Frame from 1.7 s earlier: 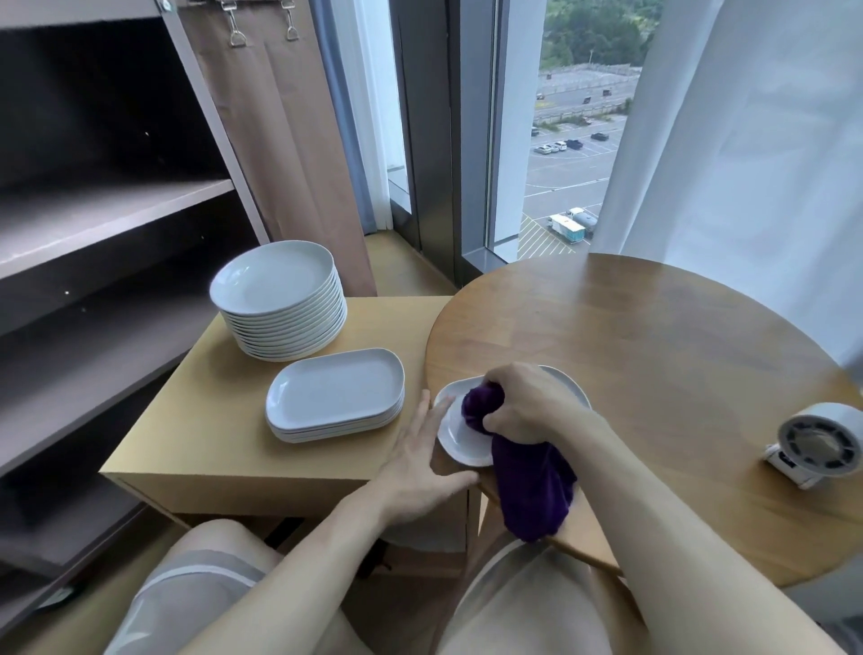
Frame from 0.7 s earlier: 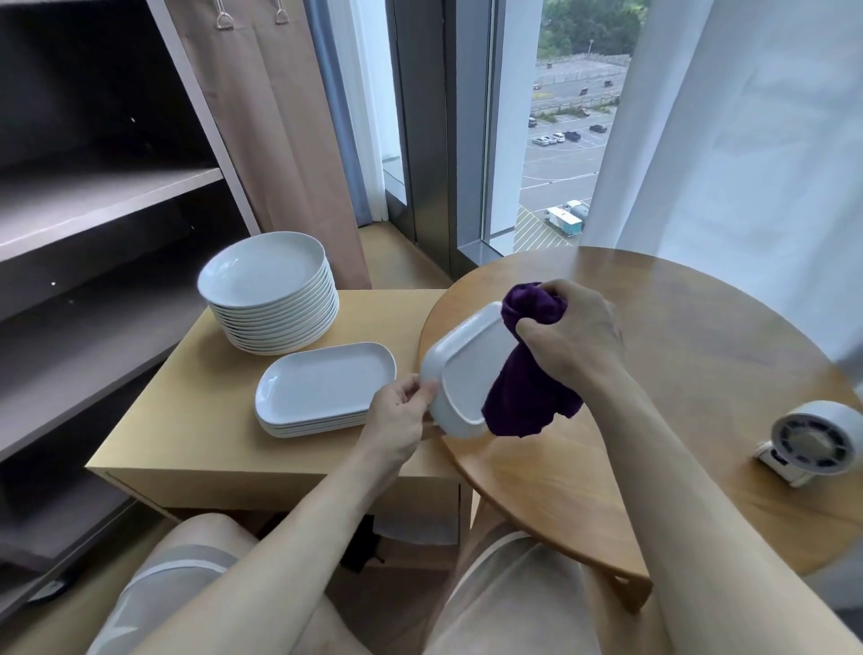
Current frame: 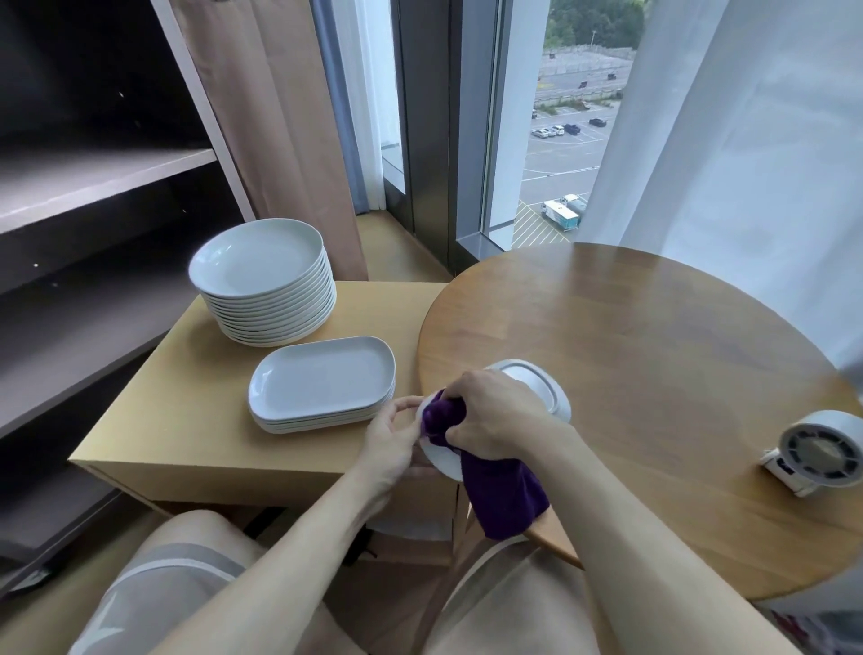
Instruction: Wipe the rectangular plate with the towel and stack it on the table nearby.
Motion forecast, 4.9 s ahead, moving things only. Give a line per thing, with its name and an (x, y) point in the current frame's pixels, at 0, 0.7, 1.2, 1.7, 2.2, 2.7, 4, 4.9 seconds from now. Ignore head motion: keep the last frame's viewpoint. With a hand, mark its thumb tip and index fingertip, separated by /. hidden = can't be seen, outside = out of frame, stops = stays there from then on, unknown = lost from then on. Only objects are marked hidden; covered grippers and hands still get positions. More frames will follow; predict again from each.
purple towel: (496, 483) (534, 433) (485, 477) (525, 432) (475, 515) (467, 460) (474, 477) (554, 439)
white rectangular plate: (519, 398) (481, 417) (530, 399) (479, 416) (518, 398) (535, 400) (531, 396) (440, 428)
left hand: (432, 411)/(428, 403) (444, 426)/(429, 425) (458, 425)/(446, 416) (449, 430)/(438, 428) (452, 427)/(444, 436) (457, 443)/(455, 434) (442, 411)/(454, 448) (399, 443)/(395, 423)
right hand: (458, 427)/(459, 426) (540, 372)/(539, 363) (435, 408)/(429, 399) (519, 363)/(537, 359) (437, 433)/(460, 402) (466, 380)/(487, 375) (449, 406)/(447, 400) (563, 382)/(567, 369)

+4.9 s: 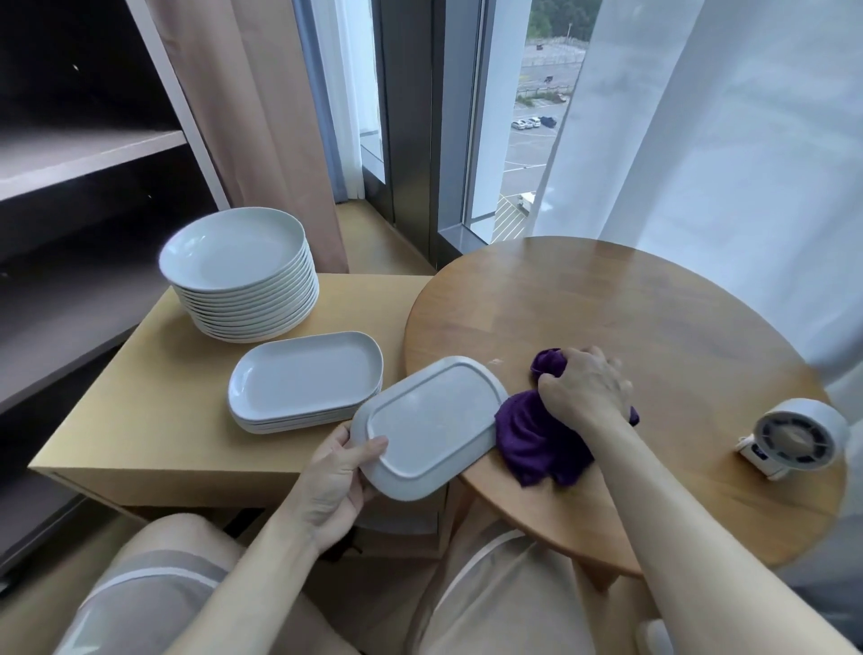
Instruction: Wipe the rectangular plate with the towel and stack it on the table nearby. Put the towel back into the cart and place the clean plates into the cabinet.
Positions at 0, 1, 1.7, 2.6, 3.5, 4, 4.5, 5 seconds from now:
purple towel: (542, 432) (473, 471) (471, 477) (312, 492) (338, 448) (347, 451) (353, 456) (325, 420)
white rectangular plate: (430, 425) (305, 360) (313, 371) stops
left hand: (389, 441)/(384, 421) (256, 384)/(245, 392) (284, 442)/(292, 384) (323, 456)/(339, 436) (279, 405)/(287, 406) (281, 409)/(279, 419) (293, 437)/(277, 428) (218, 378)/(236, 387)
right hand: (551, 376)/(555, 363) (456, 406)/(440, 378) (453, 412)/(440, 387) (314, 495)/(316, 392) (413, 391)/(386, 375) (435, 379)/(415, 378) (435, 383)/(421, 379) (410, 331)/(404, 337)

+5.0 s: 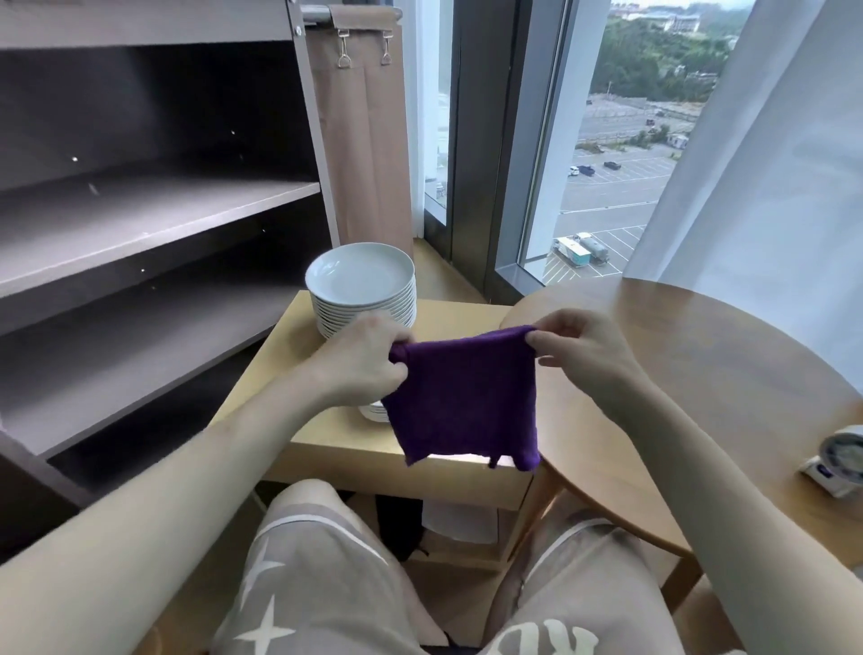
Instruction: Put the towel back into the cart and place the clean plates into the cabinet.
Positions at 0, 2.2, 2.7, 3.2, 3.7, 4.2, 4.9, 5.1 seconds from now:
purple towel: (467, 397) outside outside outside outside outside outside outside
right hand: (530, 337)/(528, 340) outside outside outside outside outside outside outside

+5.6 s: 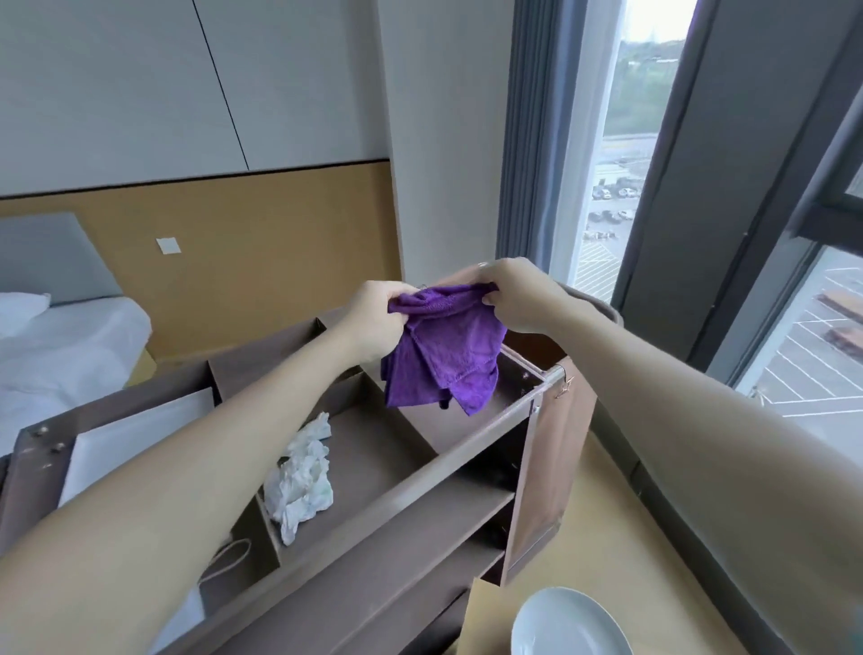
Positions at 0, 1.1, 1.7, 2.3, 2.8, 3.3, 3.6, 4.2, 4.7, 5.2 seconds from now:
purple towel: (442, 344) (439, 413) (439, 413) (439, 413) (439, 413) (439, 413) (439, 413) (439, 413) (439, 413) hidden
white rectangular plate: outside outside outside outside outside outside (493, 597) (466, 526) (467, 475) (455, 476)
stack of white rectangular plates: outside outside outside outside outside outside (492, 599) (466, 528) (466, 477) (456, 481)
left hand: (396, 314)/(425, 303) (551, 475)/(569, 440) outside outside outside outside (421, 581)/(435, 540) (421, 514)/(425, 496) (426, 483)/(441, 472) (456, 581)/(464, 562)
right hand: (494, 294)/(480, 295) (625, 536)/(630, 494) outside outside outside outside (538, 628)/(554, 612) (493, 547)/(514, 552) (488, 509)/(494, 502) (527, 589)/(518, 571)

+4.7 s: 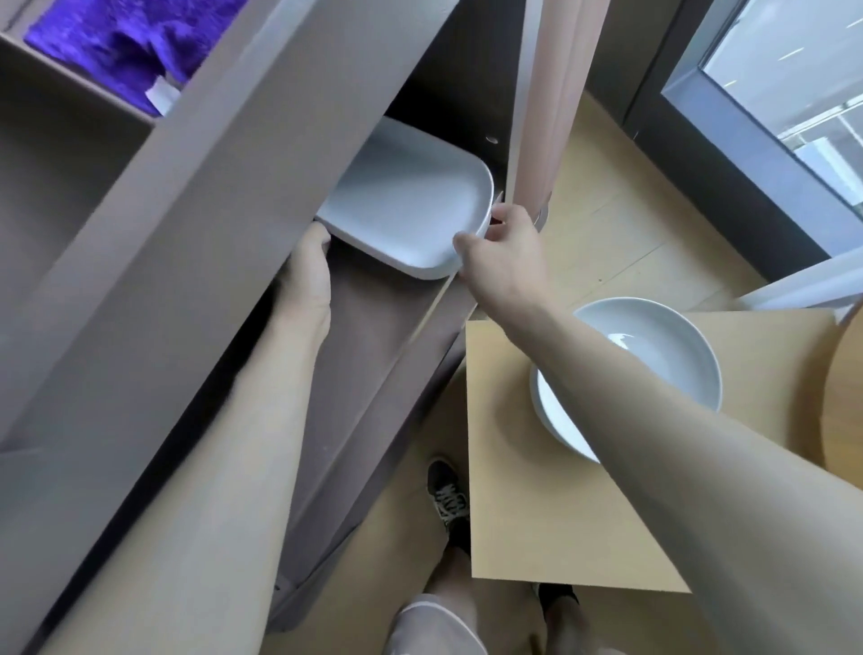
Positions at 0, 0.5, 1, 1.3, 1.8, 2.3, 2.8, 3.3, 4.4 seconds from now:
white rectangular plate: (405, 193) (394, 209) stops
stack of white rectangular plates: (405, 199) (401, 217) stops
stack of white round plates: (645, 362) (645, 362) (628, 380) (629, 382) (629, 386) (629, 388) (631, 391) (636, 433) (316, 387)
left hand: (330, 241)/(343, 209) (443, 381)/(447, 344) (587, 422)/(546, 396) (588, 429)/(565, 405) (584, 431)/(566, 403) (586, 434)/(566, 401) (581, 435)/(564, 403) (554, 488)/(561, 449) (258, 472)/(237, 418)
right hand: (465, 240)/(472, 225) (559, 335)/(539, 316) (679, 370)/(702, 344) (676, 378)/(682, 358) (685, 378)/(682, 362) (676, 371)/(681, 363) (702, 400)/(691, 363) (716, 452)/(712, 396) (415, 366)/(393, 330)

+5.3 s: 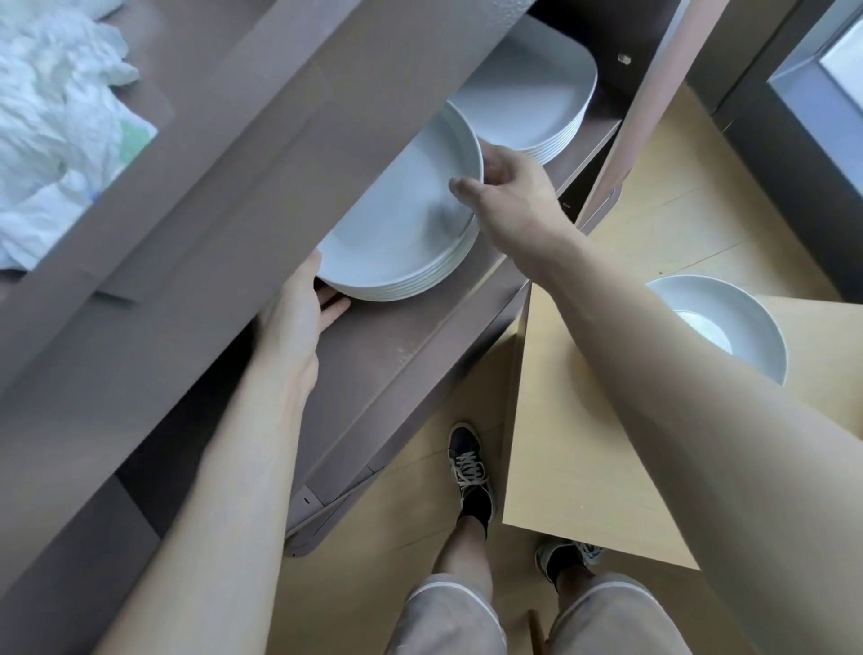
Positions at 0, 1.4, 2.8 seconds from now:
stack of white round plates: (721, 327) (697, 382) (227, 467)
left hand: (317, 252)/(317, 231) (623, 427)/(616, 385) (206, 497)/(196, 461)
right hand: (460, 189)/(442, 152) (750, 389)/(729, 347) (320, 369)/(318, 346)

